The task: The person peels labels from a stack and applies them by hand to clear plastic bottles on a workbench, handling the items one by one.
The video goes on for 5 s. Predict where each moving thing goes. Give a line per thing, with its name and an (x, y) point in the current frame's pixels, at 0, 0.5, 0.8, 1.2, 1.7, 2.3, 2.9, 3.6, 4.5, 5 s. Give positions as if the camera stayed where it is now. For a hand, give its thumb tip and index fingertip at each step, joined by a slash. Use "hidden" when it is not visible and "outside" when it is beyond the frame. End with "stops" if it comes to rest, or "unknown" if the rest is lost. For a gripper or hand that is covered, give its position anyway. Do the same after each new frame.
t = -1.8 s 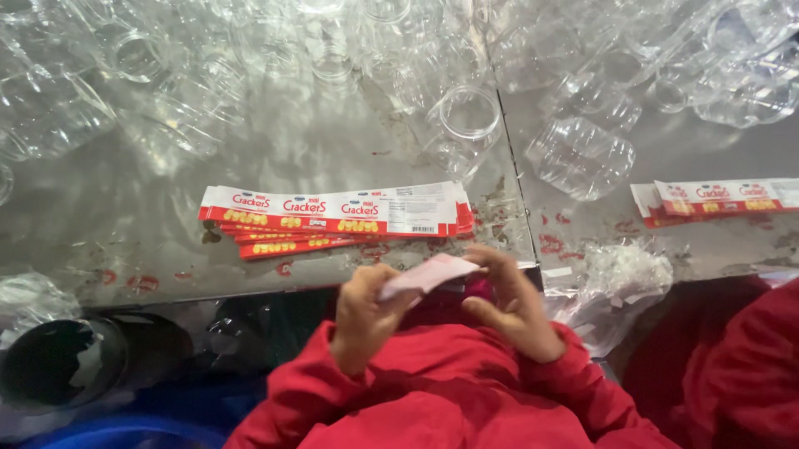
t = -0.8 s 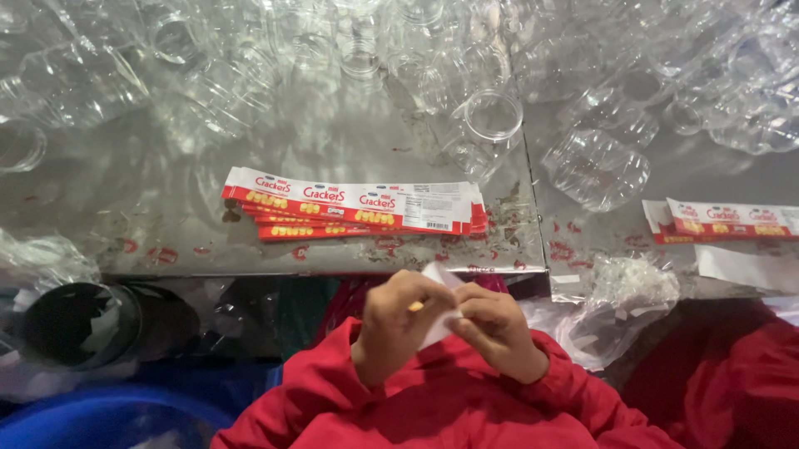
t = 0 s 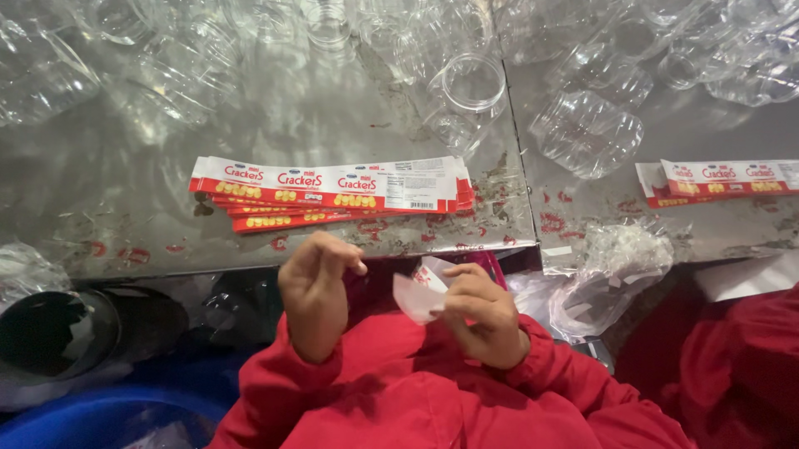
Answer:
red and white cracker label: (422, 289) (429, 301) (425, 295) (527, 287) (433, 280) (394, 254) (428, 286) (435, 282) (438, 285) (413, 346)
left hand: (352, 254)/(359, 263) (423, 302)/(422, 298) (354, 274)/(356, 265) (461, 353)/(463, 282) (424, 294)/(395, 239) (297, 241)/(304, 252) (409, 280)/(404, 267) (410, 289)/(411, 288) (411, 288)/(417, 283) (421, 342)/(400, 317)
right hand: (438, 313)/(437, 313) (435, 320)/(437, 317) (438, 322)/(435, 323) (599, 273)/(608, 264) (441, 303)/(439, 275) (585, 245)/(620, 219) (439, 304)/(439, 295) (437, 310)/(432, 307) (447, 302)/(445, 298) (427, 329)/(412, 291)

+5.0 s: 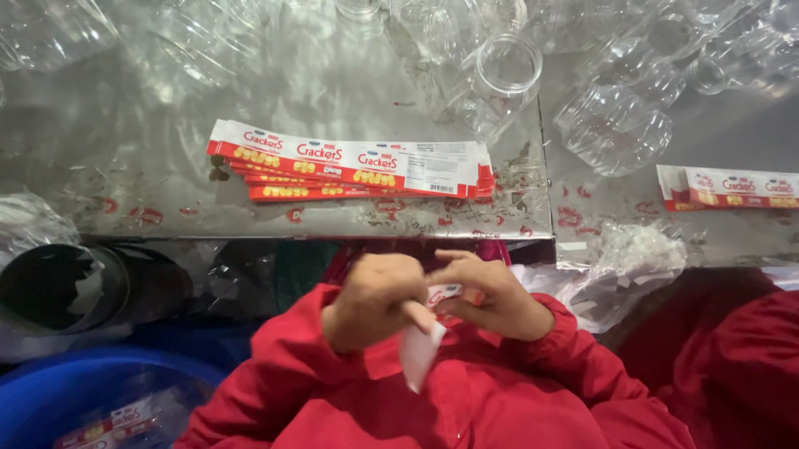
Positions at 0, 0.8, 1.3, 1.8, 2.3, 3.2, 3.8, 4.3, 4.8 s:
red and white cracker label: (427, 327) (479, 301) (507, 300) (525, 294) (560, 277) (490, 284) (449, 292) (436, 294) (448, 260)
clear plastic bottle: (206, 35) (206, 35) (206, 35) (293, 23) (308, 52) (425, 269) (428, 272) (427, 269) (441, 273)
left hand: (438, 324)/(417, 297) (122, 209)/(106, 209) (274, 86)/(235, 27) (325, 77)/(289, 19) (297, 79)/outside (418, 271)/(398, 214) (413, 284)/(412, 219) (412, 290)/(406, 219) (394, 246)/(392, 245)
right hand: (440, 312)/(429, 273) (475, 276)/(476, 258) (502, 288)/(505, 259) (526, 282)/(531, 254) (547, 259)/(548, 240) (514, 269)/(514, 261) (483, 285)/(474, 271) (469, 292)/(466, 278) (483, 302)/(538, 283)

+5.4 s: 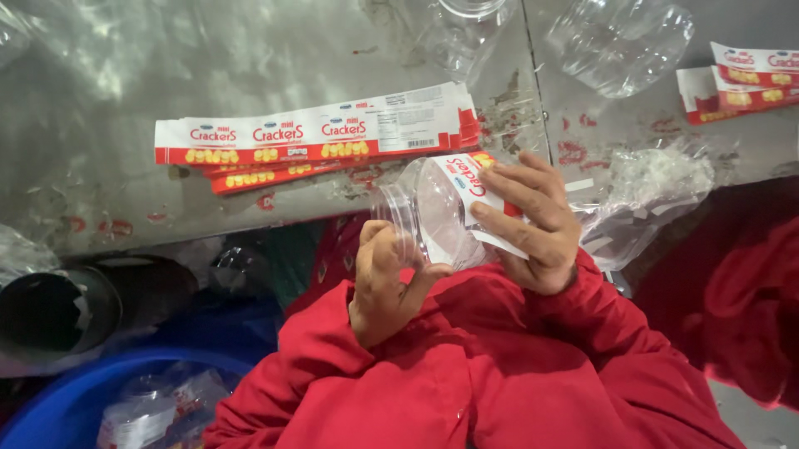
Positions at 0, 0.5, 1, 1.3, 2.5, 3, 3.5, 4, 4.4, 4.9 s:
red and white cracker label: (472, 193) (455, 213) hidden hidden hidden hidden (161, 387) stops
clear plastic bottle: (447, 210) (435, 217) hidden hidden hidden hidden (160, 388) stops
red and white cracker label: hidden hidden (315, 101) (315, 101) (309, 119) (306, 131) (163, 160) (320, 195) (367, 209) (417, 225)
left hand: (453, 268)/(415, 252) (426, 267)/(401, 257) (227, 331)/(200, 303) (359, 161)/(347, 117) (385, 134)/(385, 130) (377, 142)/(372, 149) (112, 173)/(83, 191) (410, 208)/(400, 205) (418, 223)/(418, 215) (425, 228)/(420, 209)
right hand: (474, 238)/(474, 212) (485, 185)/(473, 163) (436, 112)/(439, 40) (430, 135)/(430, 74) (432, 150)/(433, 101) (439, 147)/(433, 107) (433, 151)/(433, 107) (427, 205)/(427, 171) (424, 227)/(424, 216) (424, 238)/(434, 236)

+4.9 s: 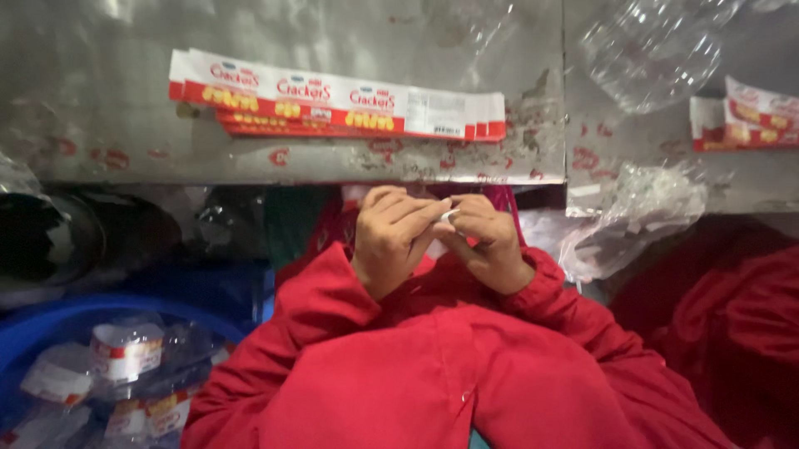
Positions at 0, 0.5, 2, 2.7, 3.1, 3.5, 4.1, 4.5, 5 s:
red and white cracker label: (443, 222) (441, 226) (469, 213) (404, 255) (434, 232) (441, 225) (435, 233) (446, 218) (436, 223)
left hand: (445, 225)/(446, 205) (449, 238)/(444, 216) (401, 226)/(392, 206) (364, 184)/(357, 177) (446, 228)/(440, 228) (439, 224)/(439, 205) (427, 221)/(431, 229) (451, 240)/(455, 229) (327, 172)/(331, 171)
right hand: (437, 234)/(449, 234) (440, 238)/(444, 235) (482, 220)/(476, 206) (612, 189)/(644, 171) (454, 250)/(457, 246) (452, 247)/(459, 240) (447, 259)/(444, 254) (450, 247)/(456, 242) (450, 252)/(450, 250)

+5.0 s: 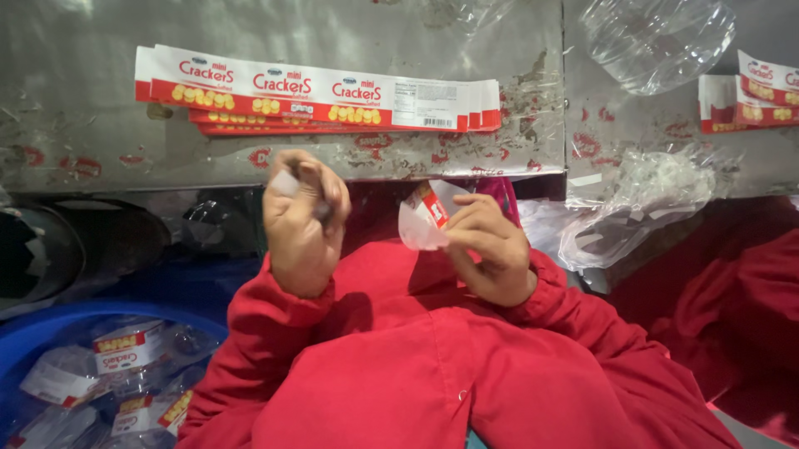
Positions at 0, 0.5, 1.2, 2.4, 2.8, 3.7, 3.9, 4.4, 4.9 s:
red and white cracker label: (426, 217) (428, 215) (553, 230) (439, 152) (528, 197) (670, 197) (571, 164) (495, 197) (444, 227)
clear plastic bottle: (478, 15) (478, 15) (478, 15) (478, 15) (478, 15) (531, 184) (492, 224) (452, 210) (436, 214)
left hand: (310, 166)/(315, 165) (401, 223)/(398, 237) (64, 179)/outside (336, 92)/(310, 41) (531, 204)/(560, 167) (457, 168)/(460, 123) (464, 217)/(476, 145) (414, 173)/(426, 132) (414, 215)/(420, 142)
right hand: (442, 246)/(441, 244) (480, 248)/(479, 232) (538, 200)/(540, 172) (551, 220)/(546, 198) (503, 222)/(512, 163) (680, 180)/(677, 172) (623, 168)/(622, 158) (541, 188)/(540, 178) (484, 216)/(476, 205)

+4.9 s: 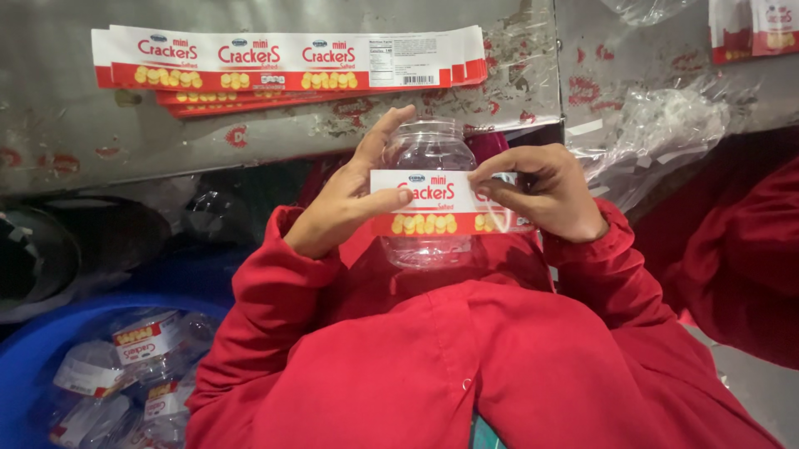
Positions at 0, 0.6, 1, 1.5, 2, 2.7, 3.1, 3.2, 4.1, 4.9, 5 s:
red and white cracker label: (443, 203) (450, 187) (481, 160) (500, 142) (469, 154) hidden hidden hidden hidden hidden hidden
clear plastic bottle: (428, 195) (424, 204) (457, 196) (464, 139) (438, 158) hidden hidden hidden hidden hidden hidden
red and white cracker label: (285, 61) (285, 61) (285, 61) (285, 61) (285, 61) (285, 61) (309, 71) (307, 70) (101, 71) (370, 156) (368, 158)
left hand: (408, 195)/(407, 111) (382, 171)/(381, 146) (356, 175)/(362, 170) (443, 215)/(394, 212) (433, 215)/(399, 208) (319, 253)/(303, 214) (387, 75)/(389, 55) (396, 89)/(390, 59) (143, 70)/(134, 77) (468, 212)/(461, 194) (464, 201)/(458, 189)
right hand: (486, 186)/(477, 175) (459, 208)/(495, 119) (513, 206)/(590, 169) (471, 199)/(513, 147) (499, 147)/(494, 108) (444, 102)/(460, 22) (455, 102)/(465, 40) (458, 105)/(468, 43) (456, 97)/(464, 40) (489, 169)/(493, 138) (479, 181)/(488, 143)

